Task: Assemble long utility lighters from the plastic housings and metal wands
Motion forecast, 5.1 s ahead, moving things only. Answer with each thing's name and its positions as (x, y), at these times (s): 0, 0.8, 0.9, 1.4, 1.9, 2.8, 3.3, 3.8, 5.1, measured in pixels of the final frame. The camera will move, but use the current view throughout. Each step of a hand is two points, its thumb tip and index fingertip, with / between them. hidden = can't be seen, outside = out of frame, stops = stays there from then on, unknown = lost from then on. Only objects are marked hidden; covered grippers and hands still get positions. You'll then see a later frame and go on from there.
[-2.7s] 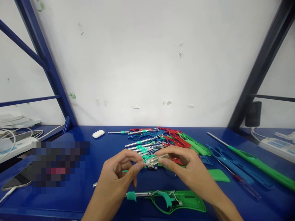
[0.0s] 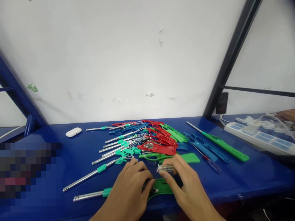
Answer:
clear plastic fuel tank: (167, 168) (162, 175) (162, 175) (161, 176) (162, 176) (164, 176) (162, 177) (165, 174) (164, 182)
left hand: (151, 177)/(155, 186) (147, 176)/(153, 180) (146, 175)/(153, 180) (147, 176)/(153, 182) (148, 177)/(155, 180) (147, 177)/(154, 180) (147, 178)/(155, 181) (153, 192)/(150, 176) (148, 192)/(154, 181)
right hand: (161, 170)/(161, 171) (160, 176)/(156, 173) (160, 176)/(156, 173) (160, 178)/(154, 174) (160, 178)/(155, 175) (163, 177)/(155, 174) (160, 180)/(153, 178) (160, 177)/(155, 170) (165, 181)/(155, 182)

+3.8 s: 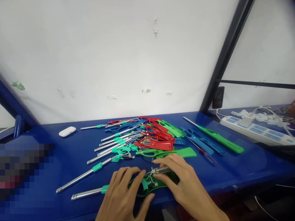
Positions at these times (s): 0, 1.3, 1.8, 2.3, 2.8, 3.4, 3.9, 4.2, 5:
clear plastic fuel tank: (161, 170) (160, 178) (159, 178) (162, 176) (162, 176) (162, 176) (162, 176) hidden hidden
green housing cover: (177, 153) (177, 153) (177, 153) (177, 153) (177, 155) (176, 158) (172, 169) (155, 179) (149, 182)
left hand: (149, 189)/(147, 173) (145, 188)/(151, 178) (145, 189)/(151, 180) (146, 187)/(152, 177) (144, 187)/(152, 177) (145, 188)/(151, 176) (147, 192)/(144, 164) (131, 185)/(135, 168) (123, 183)/(132, 190)
right hand: (157, 173)/(152, 166) (162, 176)/(152, 179) (163, 180)/(159, 184) (187, 157)/(181, 152) (185, 157)/(177, 147) (186, 157)/(180, 155) (186, 172)/(177, 166) (169, 181)/(159, 174) (163, 185)/(152, 177)

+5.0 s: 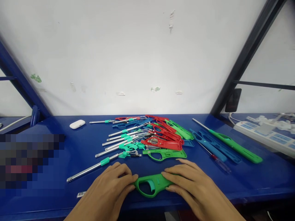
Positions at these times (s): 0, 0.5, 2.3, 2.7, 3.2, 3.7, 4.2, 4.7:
green lighter housing with metal wand: (136, 184) (137, 185) (139, 179) (138, 182) (127, 181) (125, 179) stops
green housing cover: (159, 183) (159, 184) (162, 189) (162, 188) (149, 180) (153, 179) stops
red-handled screwdriver: (214, 157) (214, 157) (214, 157) (214, 157) (214, 157) (215, 156) (230, 147) (216, 178)
left hand: (131, 179)/(138, 187) (120, 185)/(140, 179) (122, 178)/(144, 178) (116, 181)/(140, 175) (109, 181)/(129, 173) (142, 185)/(153, 175) stops
right hand: (173, 187)/(160, 178) (172, 182)/(158, 180) (167, 194)/(155, 180) (163, 193)/(154, 175) (201, 161)/(194, 156) (215, 161)/(216, 160) (241, 155)/(235, 150) (231, 177)/(222, 176)

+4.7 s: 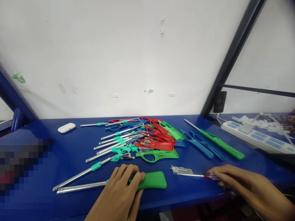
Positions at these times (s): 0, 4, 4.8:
red-handled screwdriver: (205, 176) (202, 164) (182, 171)
clear plastic fuel tank: (182, 171) (188, 161) (188, 161)
left hand: (134, 187)/(145, 178) (140, 181)/(148, 171) (137, 182)/(147, 172)
right hand: (218, 174)/(210, 174) (217, 162)/(209, 161) (183, 170)/(176, 164)

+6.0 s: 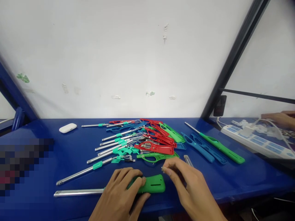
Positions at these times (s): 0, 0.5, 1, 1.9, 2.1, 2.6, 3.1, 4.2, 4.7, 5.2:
red-handled screwdriver: hidden (175, 178) (175, 178) (175, 178) (183, 181) (202, 167) (171, 147) (162, 152) (169, 154) (167, 157)
small metal screw: (162, 169) (159, 183) (163, 178) (147, 172) (141, 170) (148, 168) (151, 173) (147, 177) (162, 175) (161, 176)
left hand: (143, 188)/(148, 182) (134, 193)/(157, 178) (146, 190)/(158, 178) (140, 169)/(143, 175) (141, 164)/(140, 174) (146, 167)/(148, 168) (148, 172)/(152, 178) (149, 175)/(148, 169) (158, 174)/(165, 164) (157, 175)/(163, 172)
right hand: (167, 168)/(164, 174) (172, 191)/(163, 196) (170, 180)/(165, 182) (185, 177)/(181, 176) (191, 185)/(185, 178) (213, 162)/(218, 155) (176, 132)/(180, 129) (159, 138)/(166, 133) (160, 148)/(165, 150) (161, 149)/(160, 152)

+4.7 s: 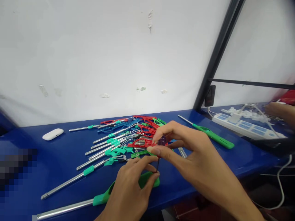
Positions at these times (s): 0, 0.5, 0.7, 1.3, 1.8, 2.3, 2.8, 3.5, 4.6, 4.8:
red-handled screwdriver: (160, 151) (158, 155) (159, 157) (156, 159) (157, 159) (159, 160) (158, 160) (158, 158) (157, 160) (157, 161)
left hand: (153, 171)/(159, 160) (152, 172)/(158, 168) (153, 177)/(159, 167) (148, 184)/(154, 172) stops
right hand: (151, 146)/(155, 148) (152, 147)/(151, 150) (156, 148)/(150, 153) (156, 149)/(138, 145) (152, 151)/(141, 148) (161, 152)/(142, 149) (161, 151)/(140, 151) (158, 149)/(142, 148) (152, 148)/(165, 162) (151, 146)/(172, 159)

